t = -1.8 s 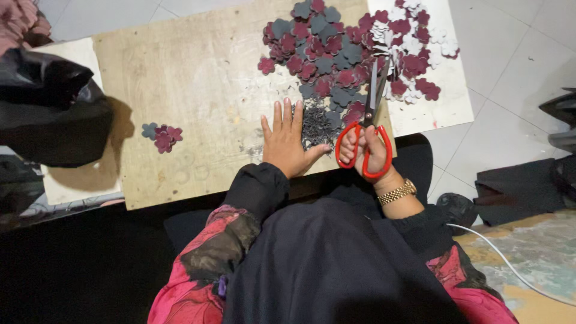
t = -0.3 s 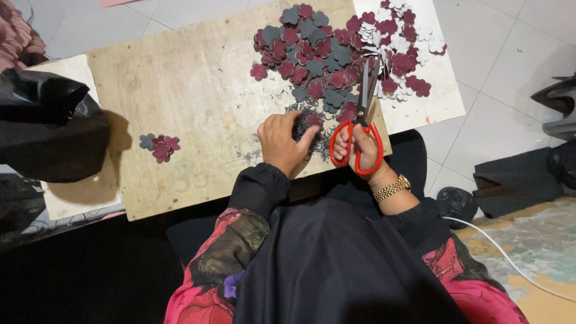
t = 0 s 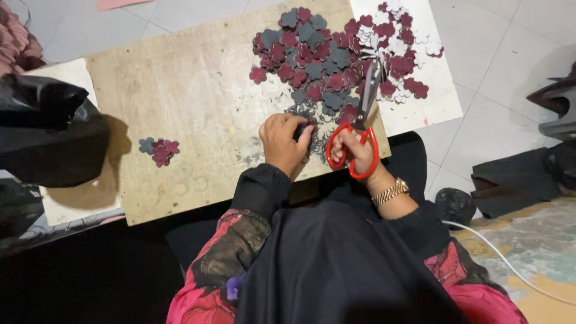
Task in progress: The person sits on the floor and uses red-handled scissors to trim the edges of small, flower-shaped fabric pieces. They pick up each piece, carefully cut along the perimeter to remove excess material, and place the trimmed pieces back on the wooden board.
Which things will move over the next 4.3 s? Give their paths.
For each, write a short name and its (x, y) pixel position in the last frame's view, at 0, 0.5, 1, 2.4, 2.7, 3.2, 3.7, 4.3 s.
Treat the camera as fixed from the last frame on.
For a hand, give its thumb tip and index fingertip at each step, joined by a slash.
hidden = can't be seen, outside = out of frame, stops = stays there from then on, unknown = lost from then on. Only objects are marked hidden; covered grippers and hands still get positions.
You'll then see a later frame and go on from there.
red-handled scissors: (360, 122) (334, 107) (334, 106) (344, 110) (349, 110) (348, 112) (347, 110) (326, 137)
maroon flower-shaped fabric piece: (306, 126) (307, 120) (307, 122) (307, 128) (308, 127) (305, 130) (301, 130) (283, 121)
left hand: (310, 128)/(303, 122) (305, 127)/(301, 122) (306, 126)/(302, 123) (299, 119)/(303, 119) (289, 115)/(298, 125) (290, 121)/(298, 130) (293, 128)/(293, 124) (279, 123)/(277, 108)
right hand: (342, 125)/(338, 139) (316, 119)/(325, 111) (313, 120)/(324, 116) (317, 128)/(332, 122) (320, 126)/(333, 123) (319, 130)/(331, 126) (316, 130)/(327, 125) (311, 160)/(306, 153)

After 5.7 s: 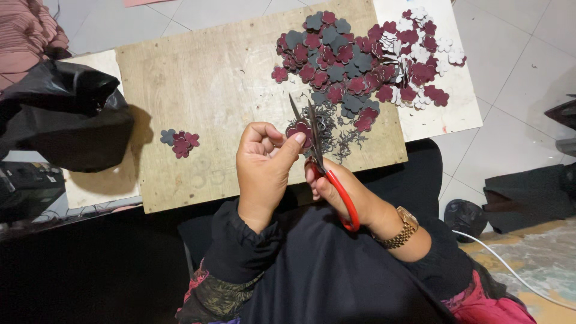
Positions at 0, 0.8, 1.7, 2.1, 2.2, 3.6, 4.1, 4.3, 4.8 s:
maroon flower-shaped fabric piece: (300, 134) (294, 139) (297, 146) (298, 146) (304, 148) (312, 150) (313, 151) (311, 150) (307, 150)
left hand: (299, 137)/(279, 136) (293, 139)/(273, 138) (294, 147)/(275, 137) (297, 147)/(283, 136) (301, 151)/(295, 137) (309, 150)/(307, 153) (308, 150)/(307, 150) (306, 150)/(304, 150) (301, 147)/(300, 147)
right hand: (319, 183)/(308, 181) (318, 182)/(317, 190) (317, 191)/(311, 191) (321, 187)/(311, 188) (327, 187)/(302, 175) (325, 184)/(311, 183) (328, 183)/(313, 182) (328, 183)/(312, 182) (325, 183)/(318, 186)

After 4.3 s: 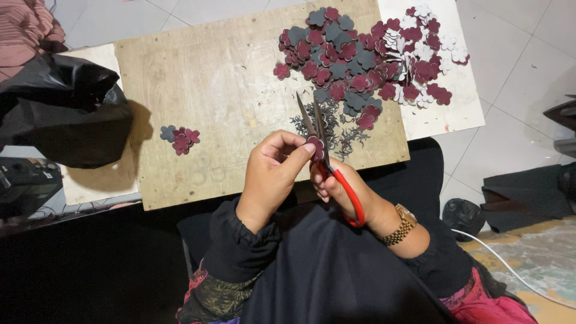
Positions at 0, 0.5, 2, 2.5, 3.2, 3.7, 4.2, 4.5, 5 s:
maroon flower-shaped fabric piece: (314, 148) (310, 147) (295, 144) (288, 139) (296, 135) (300, 134) (304, 133) (302, 131) (296, 135)
left hand: (309, 148)/(307, 148) (304, 144)/(302, 145) (289, 137)/(287, 136) (290, 136)/(290, 120) (295, 136)/(288, 130) (299, 137)/(292, 133) (302, 136)/(293, 133) (301, 136)/(292, 133) (297, 139)/(287, 135)
right hand: (331, 181)/(314, 180) (328, 181)/(320, 184) (319, 176)/(319, 185) (317, 172)/(320, 180) (310, 185)/(306, 181) (309, 184)/(306, 178) (308, 180)/(307, 177) (315, 176)/(311, 180) (320, 181)/(311, 184)

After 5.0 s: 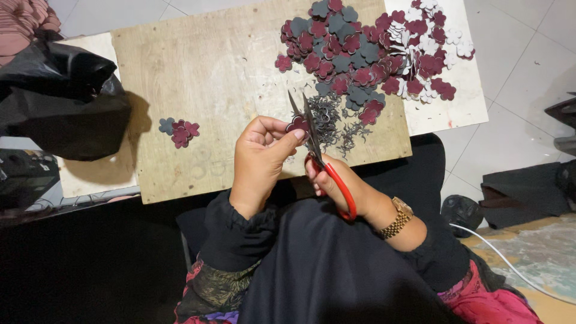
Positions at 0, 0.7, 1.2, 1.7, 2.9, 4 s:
maroon flower-shaped fabric piece: (298, 129) (293, 129) (292, 130) (307, 135) (316, 139) (310, 138)
left hand: (299, 133)/(289, 129) (293, 134)/(280, 123) (289, 132)/(277, 125) (301, 134)/(301, 134) (313, 139)/(309, 146) (305, 135)/(304, 138)

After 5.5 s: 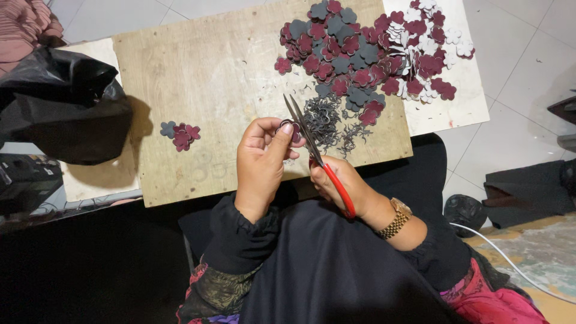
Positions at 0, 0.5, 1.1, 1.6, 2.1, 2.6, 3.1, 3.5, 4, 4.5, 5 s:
maroon flower-shaped fabric piece: (292, 133) (283, 125) (291, 127) (305, 128) (304, 126) (303, 127) (304, 126) (303, 126) (298, 124) (290, 124) (284, 128)
left hand: (287, 128)/(285, 125) (287, 129)/(279, 121) (289, 128)/(287, 120) (301, 132)/(295, 129) (300, 132)/(295, 129) (299, 132)/(294, 129) (301, 132)/(296, 132) (300, 131)/(295, 129) (293, 127)/(291, 123) (289, 126)/(275, 115) (283, 130)/(267, 117)
right hand: (314, 169)/(317, 181) (313, 171)/(314, 182) (314, 178)/(308, 175) (320, 173)/(310, 172) (319, 172)/(309, 171) (321, 170)/(313, 174) (320, 172)/(309, 171) (319, 168)/(312, 173) (316, 167)/(312, 174) (312, 168)/(311, 176) (310, 173)/(312, 182)

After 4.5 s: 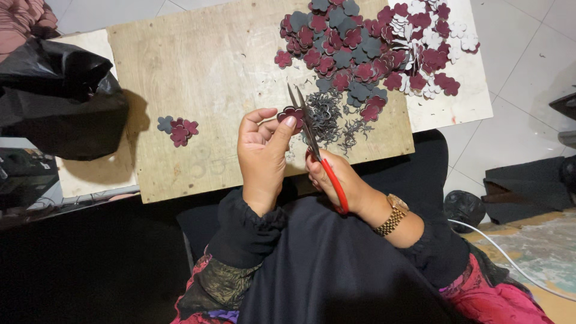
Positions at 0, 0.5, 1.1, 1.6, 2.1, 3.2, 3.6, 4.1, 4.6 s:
red-handled scissors: (312, 145) (309, 150) (307, 153) (307, 156) (308, 156) (315, 157) stops
maroon flower-shaped fabric piece: (291, 120) (285, 124) (283, 127) (288, 133) (290, 135) (304, 144) stops
left hand: (290, 122)/(275, 111) (283, 126)/(267, 112) (279, 129)/(263, 111) (288, 136)/(269, 118) (287, 138)/(269, 121) (301, 146)/(297, 146) (306, 148)/(304, 151) (304, 146)/(301, 145) (303, 143)/(302, 146)
right hand: (313, 165)/(311, 173) (311, 170)/(312, 179) (312, 173)/(313, 184) (314, 186)/(311, 185) (317, 179)/(315, 185) (326, 183)/(299, 171) (329, 181)/(308, 177) stops

